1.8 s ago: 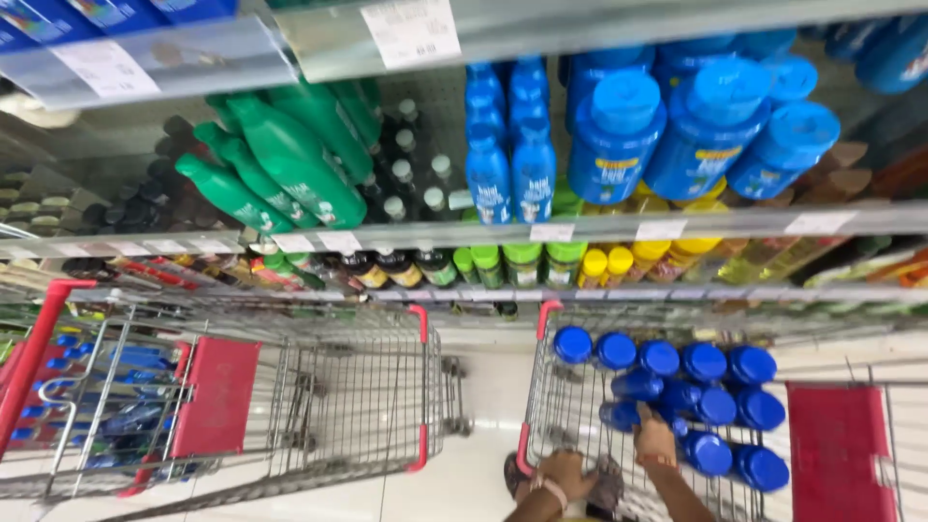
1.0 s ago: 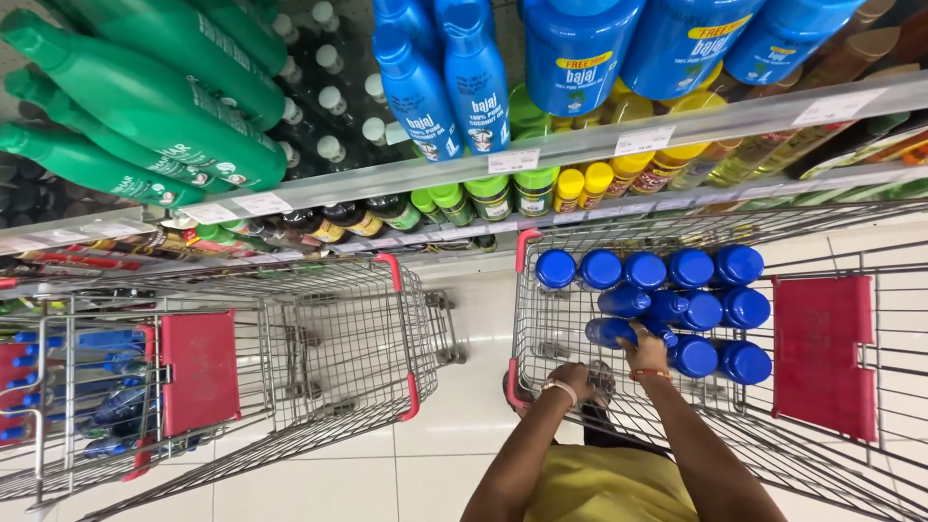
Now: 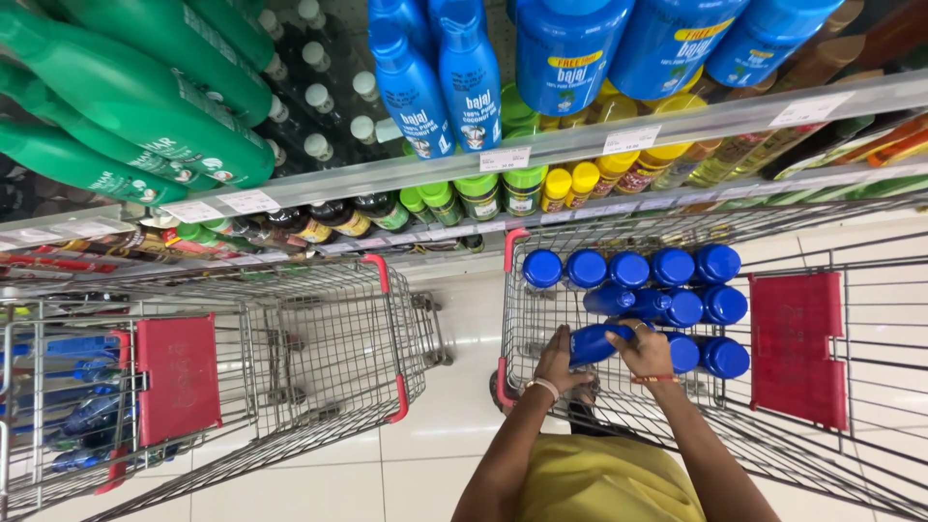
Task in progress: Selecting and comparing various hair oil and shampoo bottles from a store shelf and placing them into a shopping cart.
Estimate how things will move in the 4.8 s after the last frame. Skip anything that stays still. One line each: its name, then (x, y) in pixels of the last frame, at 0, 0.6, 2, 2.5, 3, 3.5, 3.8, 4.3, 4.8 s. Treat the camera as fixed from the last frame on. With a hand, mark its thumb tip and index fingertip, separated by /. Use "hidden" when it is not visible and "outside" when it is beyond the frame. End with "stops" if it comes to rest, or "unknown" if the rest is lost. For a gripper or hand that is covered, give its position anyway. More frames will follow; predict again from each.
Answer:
large blue Oil of Malabar hair oil bottle: (599, 342) (587, 309) hidden hidden hidden hidden hidden hidden hidden
left hand: (591, 379)/(565, 325) (604, 368)/(577, 295) unknown
right hand: (606, 334)/(620, 324) (604, 310)/(608, 269) (169, 289)/outside unknown

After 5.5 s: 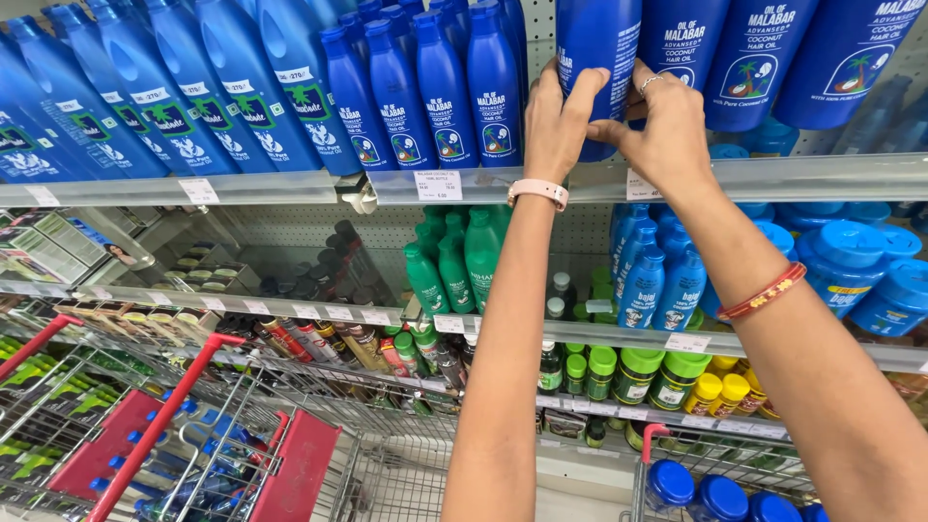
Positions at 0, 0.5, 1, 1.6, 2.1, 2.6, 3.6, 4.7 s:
large blue Oil of Malabar hair oil bottle: (597, 61) (596, 61) (596, 66) (595, 80) (595, 73) (599, 78) (607, 80) (612, 79)
left hand: (599, 72)/(581, 59) (561, 56)/(542, 54) (565, 76)/(580, 69) (586, 70)/(557, 57) (580, 66)/(550, 55) (587, 68)/(579, 58) (593, 77)/(584, 65) (590, 81)/(592, 68)
right hand: (591, 133)/(619, 66) (614, 98)/(624, 64) (621, 79)/(613, 68) (630, 84)/(616, 71) (616, 120)/(631, 69) (609, 128)/(638, 63) (613, 129)/(647, 62) (606, 125)/(653, 57)

